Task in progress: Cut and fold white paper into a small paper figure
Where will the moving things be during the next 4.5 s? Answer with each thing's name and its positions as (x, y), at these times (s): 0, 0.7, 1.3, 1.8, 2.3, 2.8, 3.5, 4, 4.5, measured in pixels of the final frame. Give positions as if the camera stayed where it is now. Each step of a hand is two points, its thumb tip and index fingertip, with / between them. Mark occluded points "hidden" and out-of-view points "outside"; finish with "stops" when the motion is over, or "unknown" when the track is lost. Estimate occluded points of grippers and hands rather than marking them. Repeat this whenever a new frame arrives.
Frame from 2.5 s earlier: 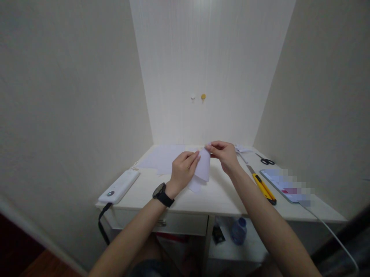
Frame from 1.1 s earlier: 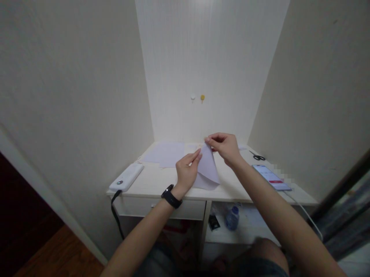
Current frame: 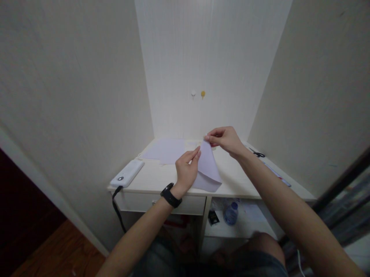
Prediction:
left hand: (200, 153)/(202, 147) (202, 152)/(203, 146) (200, 152)/(200, 148) (199, 155)/(200, 151) (203, 141)/(201, 146) (199, 143)/(199, 147) (203, 147)/(199, 154) (200, 146)/(197, 153) (200, 144)/(199, 150)
right hand: (202, 138)/(206, 139) (203, 134)/(206, 136) (202, 145)/(205, 149) (204, 151)/(207, 156) (202, 153)/(206, 157) (199, 154)/(202, 158) (201, 155)/(204, 159) (203, 157)/(204, 158) (206, 161)/(207, 163)

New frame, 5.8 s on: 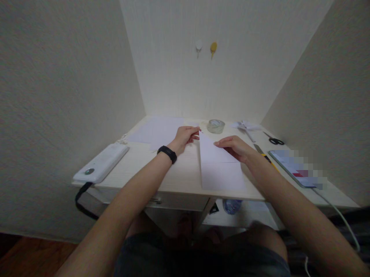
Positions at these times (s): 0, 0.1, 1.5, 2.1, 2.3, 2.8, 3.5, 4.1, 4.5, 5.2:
white paper sheet: (219, 164) (225, 164) (251, 163) (237, 164) (236, 164) (233, 162) (253, 160) (227, 169) (220, 152) (213, 136)
left hand: (202, 128)/(200, 132) (201, 124)/(201, 130) (208, 151)/(206, 153) (212, 150)/(211, 150) (210, 148)/(210, 148) (209, 146)/(208, 147) (208, 150)/(206, 152) (218, 158)/(212, 159) (211, 145)/(208, 146) (204, 132)/(202, 135)
right hand: (214, 147)/(215, 147) (219, 148)/(220, 150) (235, 150)/(237, 152) (222, 151)/(223, 152) (228, 149)/(229, 151) (250, 140)/(248, 140) (251, 143)/(253, 145) (224, 153)/(223, 152) (236, 134)/(236, 134) (217, 139)/(222, 142)

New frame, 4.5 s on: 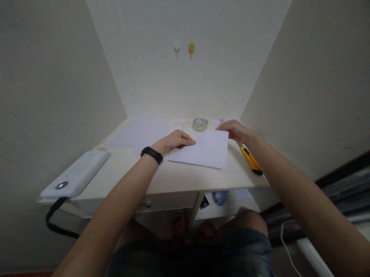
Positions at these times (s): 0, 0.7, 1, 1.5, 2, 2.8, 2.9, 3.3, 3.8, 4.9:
white paper sheet: (205, 149) (198, 134) (197, 137) (196, 134) (193, 127) (193, 127) (193, 127) (200, 135) (202, 140) (199, 134)
left hand: (196, 143)/(193, 145) (189, 132)/(187, 134) (187, 134)/(187, 134) (190, 135)/(188, 135) (185, 128)/(183, 131) (188, 131)/(185, 130) (187, 130)/(184, 130) (190, 134)/(189, 136) (191, 139)/(189, 141) (180, 118)/(191, 126)
right hand: (218, 131)/(218, 131) (201, 138)/(207, 139) (202, 140)/(205, 140) (201, 144)/(201, 138) (200, 152)/(200, 147) (198, 149)/(197, 144) (198, 149)/(197, 144) (206, 136)/(207, 139) (207, 141)/(208, 140) (211, 134)/(208, 128)

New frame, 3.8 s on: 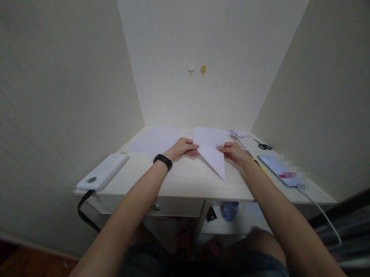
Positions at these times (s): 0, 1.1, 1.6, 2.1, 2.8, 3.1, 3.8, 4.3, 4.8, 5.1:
white paper sheet: (211, 148) (208, 143) (204, 143) (202, 147) (206, 146) (206, 147) (205, 147) (209, 152) stops
left hand: (200, 147)/(198, 149) (191, 128)/(201, 135) (202, 140)/(201, 142) (204, 145)/(200, 148) (204, 147)/(199, 147) (202, 148)/(199, 148) (201, 149)/(198, 149) (206, 152)/(201, 153) stops
right hand: (216, 149)/(216, 149) (219, 143)/(217, 138) (214, 147)/(210, 140) (205, 152)/(205, 150) (205, 152)/(208, 153) (205, 154)/(207, 154) (205, 161)/(205, 155) (213, 144)/(217, 145) (221, 138)/(224, 143) (222, 136)/(221, 140)

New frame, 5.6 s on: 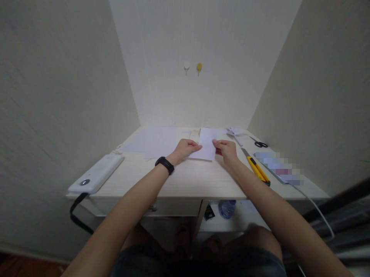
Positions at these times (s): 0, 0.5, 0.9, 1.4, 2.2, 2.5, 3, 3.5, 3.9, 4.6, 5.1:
white paper sheet: (206, 146) (209, 148) (209, 151) (209, 153) (202, 166) (202, 166) (197, 164) (197, 151) (209, 151) (213, 161) (213, 169)
left hand: (203, 147)/(199, 150) (206, 152)/(199, 154) (205, 155)/(199, 156) (205, 157)/(198, 157) (204, 148)/(199, 150) (203, 148)/(199, 151) (197, 144)/(194, 145) (194, 135)/(191, 139) (204, 143)/(205, 137) (208, 167)/(211, 171) (199, 177)/(204, 169)
right hand: (211, 140)/(216, 146) (214, 140)/(217, 143) (217, 138)/(220, 141) (220, 139)/(223, 139) (202, 152)/(207, 155) (203, 157)/(206, 158) (205, 160)/(208, 162) (224, 153)/(225, 154) (215, 146)/(216, 147) (221, 166)/(211, 163) (226, 177)/(218, 174)

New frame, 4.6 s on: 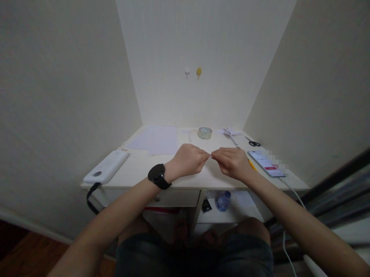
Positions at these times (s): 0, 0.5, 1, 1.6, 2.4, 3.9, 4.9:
white paper sheet: (210, 156) (210, 163) (205, 164) (204, 164) (207, 164) (210, 161) (212, 166)
yellow utility knife: (251, 164) (251, 164) (251, 164) (251, 164) (251, 164) (229, 167) (230, 171)
left hand: (206, 161)/(208, 164) (198, 169)/(202, 162) (198, 169)/(199, 170) (194, 171)/(196, 169) (200, 169)/(201, 168) (199, 171)/(205, 165) (214, 169)/(217, 163)
right hand: (217, 160)/(209, 158) (221, 170)/(214, 168) (210, 173)/(205, 170) (224, 176)/(218, 169) (209, 173)/(207, 172) (231, 168)/(227, 165) (233, 172)/(226, 168)

